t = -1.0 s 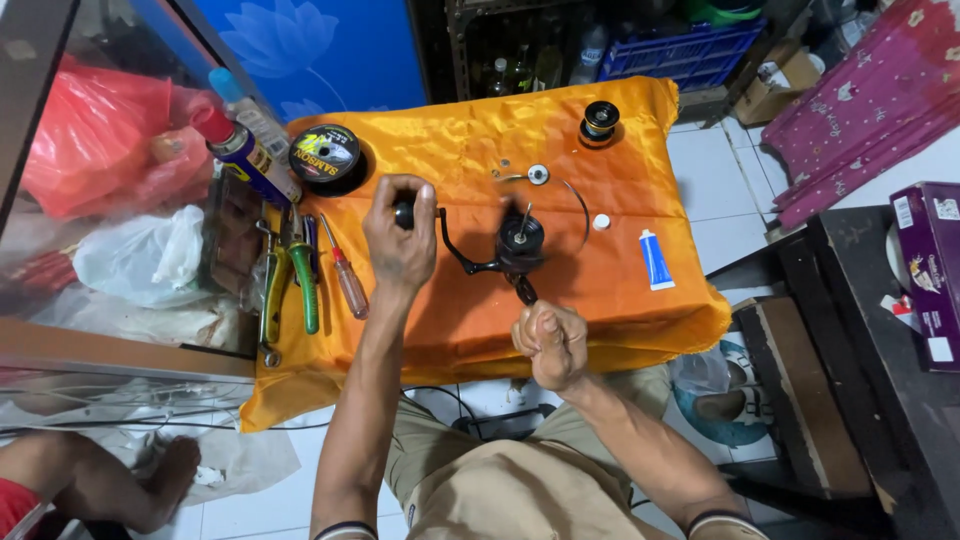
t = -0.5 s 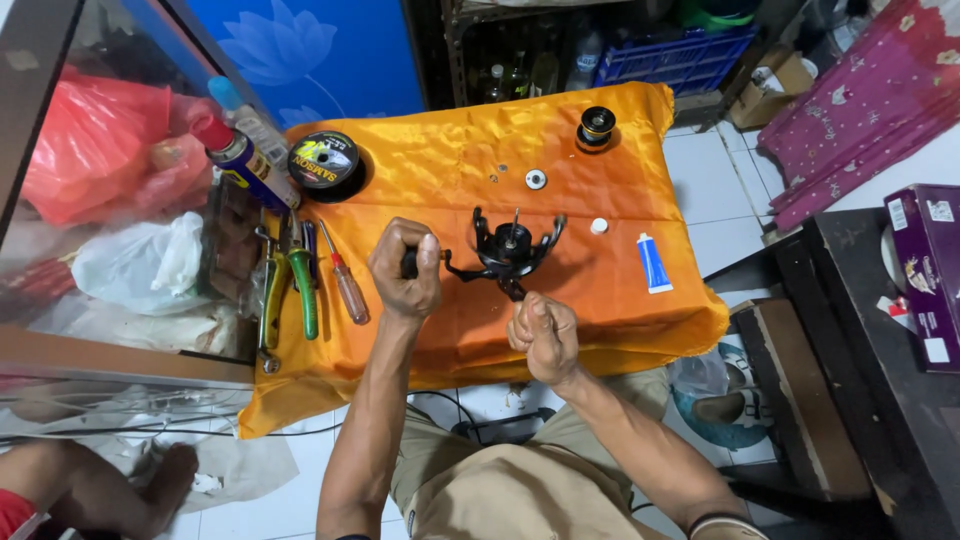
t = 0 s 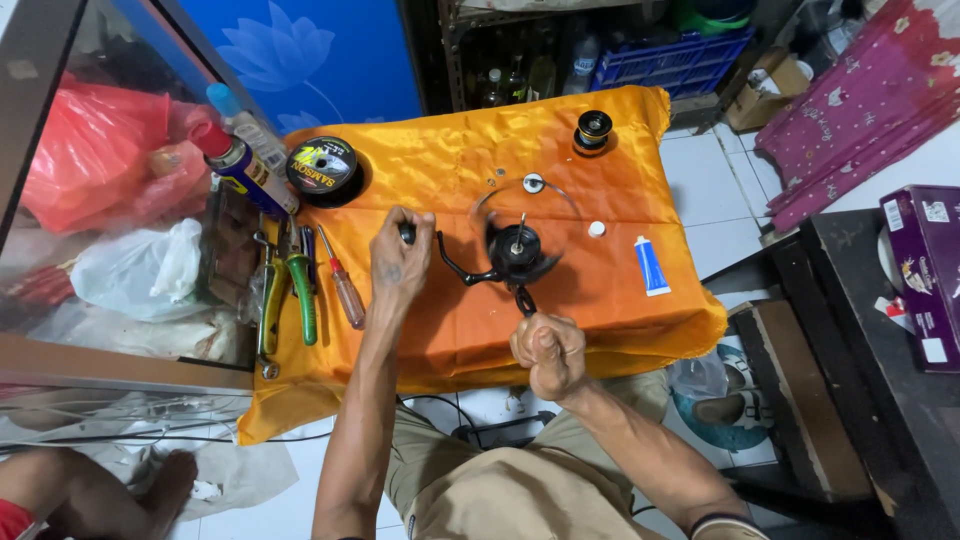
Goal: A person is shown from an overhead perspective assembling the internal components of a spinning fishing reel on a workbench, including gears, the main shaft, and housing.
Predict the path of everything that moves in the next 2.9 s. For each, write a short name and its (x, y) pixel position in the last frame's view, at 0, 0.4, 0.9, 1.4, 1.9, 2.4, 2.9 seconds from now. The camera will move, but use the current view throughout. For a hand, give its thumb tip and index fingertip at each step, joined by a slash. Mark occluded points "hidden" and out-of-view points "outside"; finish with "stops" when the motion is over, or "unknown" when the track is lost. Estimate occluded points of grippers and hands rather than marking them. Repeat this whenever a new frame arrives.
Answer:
black spinning fishing reel: (514, 253) (534, 225) (515, 257) (506, 269) (504, 265) stops
left hand: (429, 213)/(418, 233) (462, 290)/(459, 306) (359, 269)/(434, 265) (481, 265)/(485, 252) (481, 263)/(486, 246) (492, 260)/(498, 249) (485, 264)/(487, 255)
right hand: (543, 324)/(537, 363) (554, 299)/(544, 333) (559, 324)/(546, 365) (589, 319)/(573, 362) (592, 302)/(578, 346) (587, 301)/(573, 342) (574, 311)/(563, 347)

